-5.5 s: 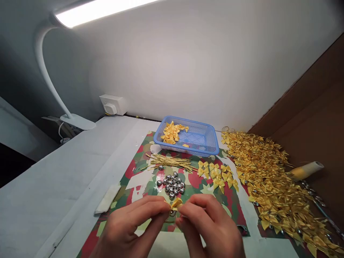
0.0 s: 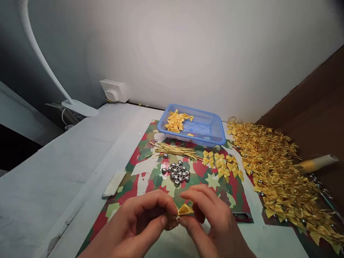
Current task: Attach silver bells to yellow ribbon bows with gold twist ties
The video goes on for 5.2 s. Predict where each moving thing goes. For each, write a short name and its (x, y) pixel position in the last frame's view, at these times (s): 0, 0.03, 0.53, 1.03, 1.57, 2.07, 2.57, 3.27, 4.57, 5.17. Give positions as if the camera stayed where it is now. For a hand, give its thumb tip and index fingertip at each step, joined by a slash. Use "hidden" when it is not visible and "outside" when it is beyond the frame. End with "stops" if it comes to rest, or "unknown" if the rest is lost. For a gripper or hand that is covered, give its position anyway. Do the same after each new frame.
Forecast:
yellow ribbon bow with silver bell: (182, 212) (181, 209) (187, 208) (187, 204) (189, 208) (186, 206) (186, 207) (187, 207) (188, 208) (177, 201)
gold twist tie: (172, 226) (173, 224) (182, 227) (183, 222) (186, 223) (186, 220) (186, 218) (186, 220) hidden (194, 197)
left hand: (171, 214)/(177, 227) (171, 212)/(176, 227) (178, 212)/(181, 207) (183, 208)/(184, 210) (195, 204)/(192, 200) (174, 205)/(178, 217) (177, 205)/(180, 216) (183, 212)/(182, 217) (187, 210)/(186, 222) (171, 204)/(171, 216)
right hand: (187, 215)/(181, 206) (187, 215)/(181, 211) (192, 208)/(187, 218) (196, 215)/(192, 217) (191, 213)/(188, 215) (189, 209)/(182, 215) (191, 211)/(184, 215) (189, 210)/(182, 212) (185, 208)/(184, 214) (212, 198)/(211, 210)

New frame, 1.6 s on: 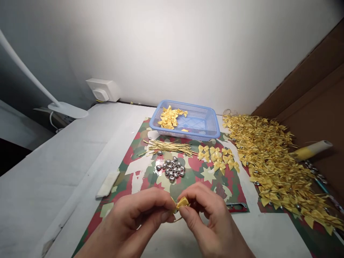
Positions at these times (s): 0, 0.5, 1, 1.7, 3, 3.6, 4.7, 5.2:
yellow ribbon bow with silver bell: (180, 204) (178, 203) (177, 203) (178, 204) (178, 205) (169, 198) (178, 206) (178, 205)
gold twist tie: (176, 219) (177, 216) (177, 214) (178, 217) hidden (184, 194) (178, 216) (178, 216)
left hand: (184, 201)/(183, 196) (165, 203)/(169, 214) (168, 202)/(172, 213) (174, 209)/(173, 213) (177, 207)/(177, 219) (162, 201)/(164, 213) (175, 205)/(171, 213) (175, 204)/(174, 208)
right hand: (183, 209)/(180, 211) (181, 206)/(174, 211) (182, 207)/(176, 212) (180, 206)/(174, 209) (175, 205)/(175, 210) (197, 194)/(195, 207) unknown

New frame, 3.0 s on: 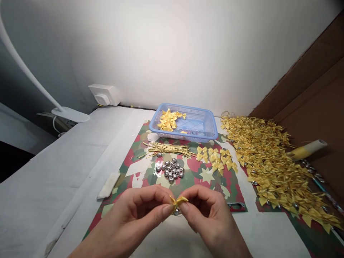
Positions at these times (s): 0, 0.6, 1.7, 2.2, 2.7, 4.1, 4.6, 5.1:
yellow ribbon bow with silver bell: (177, 204) (168, 198) (176, 205) (177, 204) (177, 206) (178, 193) (165, 185) (169, 201)
gold twist tie: hidden (182, 193) (176, 215) (177, 215) (176, 216) hidden (166, 214) (168, 214)
left hand: (176, 205)/(176, 217) (161, 201)/(164, 213) (174, 204)/(170, 213) (174, 203)/(173, 207) (173, 205)/(172, 210) (174, 194)/(174, 206) (161, 184)/(161, 195) (167, 197)/(165, 212)
right hand: (174, 203)/(174, 209) (192, 191)/(190, 203) unknown

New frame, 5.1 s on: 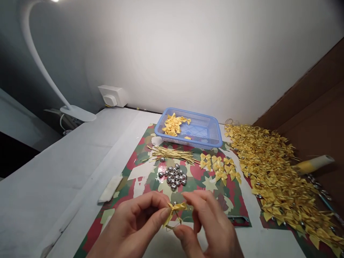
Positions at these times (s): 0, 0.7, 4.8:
gold twist tie: (173, 224) (170, 235) (173, 199)
left hand: (173, 206)/(169, 221) (164, 212)/(166, 208) (168, 201)/(170, 209)
right hand: (185, 215)/(183, 199) (178, 215)/(180, 235) (182, 206)/(175, 213)

